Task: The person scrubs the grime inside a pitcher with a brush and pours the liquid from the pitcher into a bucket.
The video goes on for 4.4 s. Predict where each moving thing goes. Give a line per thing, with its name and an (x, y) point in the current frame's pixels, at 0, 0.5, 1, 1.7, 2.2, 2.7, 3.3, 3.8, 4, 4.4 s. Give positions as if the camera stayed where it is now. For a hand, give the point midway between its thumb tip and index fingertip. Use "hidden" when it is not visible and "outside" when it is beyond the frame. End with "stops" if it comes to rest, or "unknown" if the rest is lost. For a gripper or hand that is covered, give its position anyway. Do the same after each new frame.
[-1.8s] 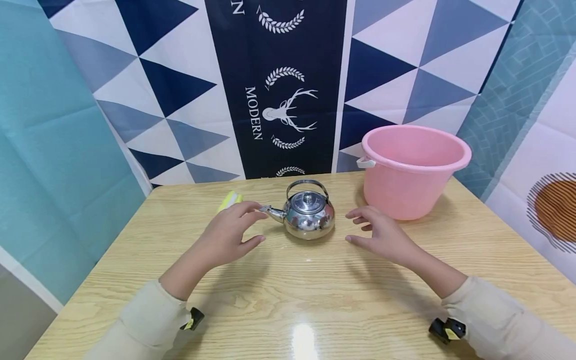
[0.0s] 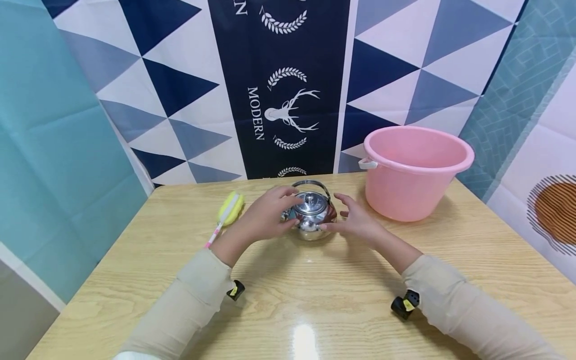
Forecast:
round steel teapot lid: (311, 202) (311, 202) (315, 204) (318, 204) (318, 203) (316, 199) (317, 198) (318, 207) (313, 212) (305, 220)
left hand: (310, 211) (317, 208) (322, 205) (326, 207) (324, 204) (321, 201) (321, 203) (319, 211) (314, 215) (306, 223)

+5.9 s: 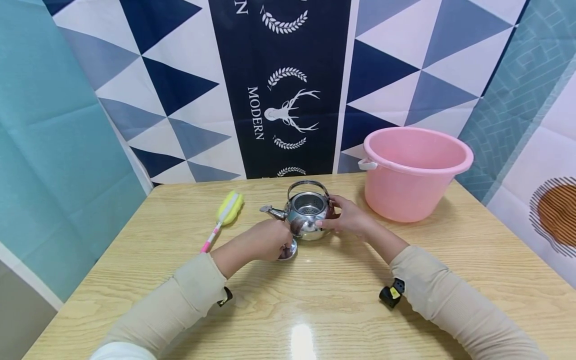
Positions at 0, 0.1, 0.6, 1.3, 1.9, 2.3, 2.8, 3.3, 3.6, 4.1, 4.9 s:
round steel teapot lid: (287, 249) (287, 249) (283, 247) (280, 247) (282, 249) (275, 245) stops
left hand: (287, 249) (286, 249) (284, 246) (287, 247) (295, 245) (304, 239) (315, 226) (319, 223) (320, 222) (317, 221) (315, 213)

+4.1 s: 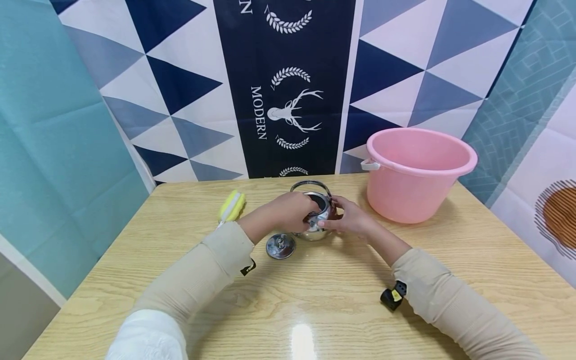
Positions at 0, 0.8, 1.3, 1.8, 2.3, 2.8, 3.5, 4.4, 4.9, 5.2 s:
perforated steel strainer basket: (319, 204) (318, 200) (316, 196) (314, 195) (310, 200) (304, 212) (311, 242) (319, 251) (321, 256) (322, 256)
left hand: (320, 222) (317, 213) (317, 206) (317, 204) (312, 211) (306, 226) (310, 254) (318, 263) stops

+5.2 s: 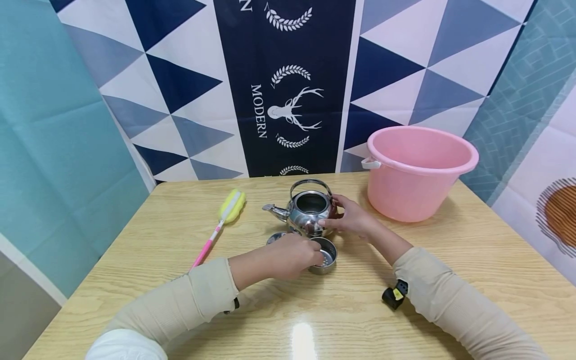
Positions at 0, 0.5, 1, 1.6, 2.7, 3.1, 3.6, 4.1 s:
yellow sponge brush with pink handle: (215, 233) (215, 233) (215, 233) (215, 233) (214, 231) (209, 229) (204, 222) (196, 206)
left hand: (321, 265) (321, 262) (300, 253) (271, 241) (218, 243) (214, 241) (209, 232) (204, 212)

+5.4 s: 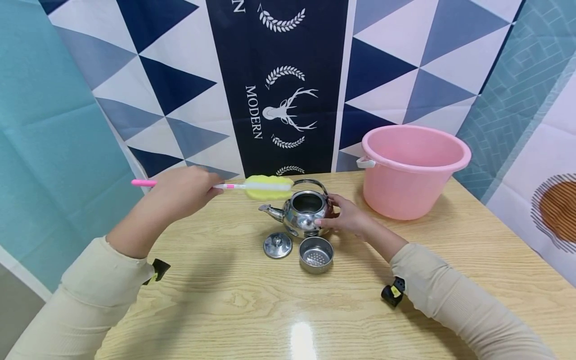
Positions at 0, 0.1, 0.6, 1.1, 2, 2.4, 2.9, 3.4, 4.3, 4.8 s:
yellow sponge brush with pink handle: (217, 186) (223, 185) (248, 185) (263, 182) (273, 173) (272, 173) (268, 171) (279, 178) (281, 187) (279, 189)
left hand: (229, 194) (236, 193) (259, 193) (272, 187) (282, 178) (280, 177) (272, 173) (283, 179) (284, 188) (282, 193)

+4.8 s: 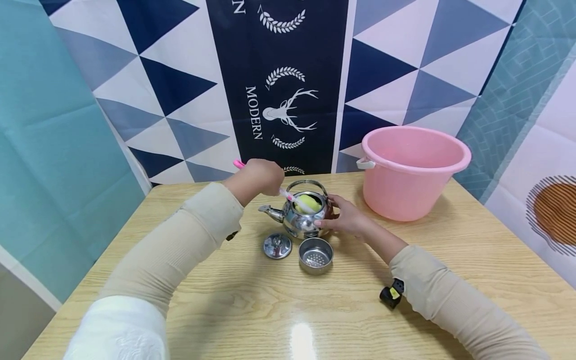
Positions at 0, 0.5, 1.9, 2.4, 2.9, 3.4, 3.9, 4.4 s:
yellow sponge brush with pink handle: (279, 190) (283, 186) (292, 184) (307, 182) (306, 185) (299, 186) (300, 181) (310, 182)
left hand: (282, 194) (290, 187) (300, 177) (315, 174) (313, 178) (305, 177) (307, 171) (319, 173)

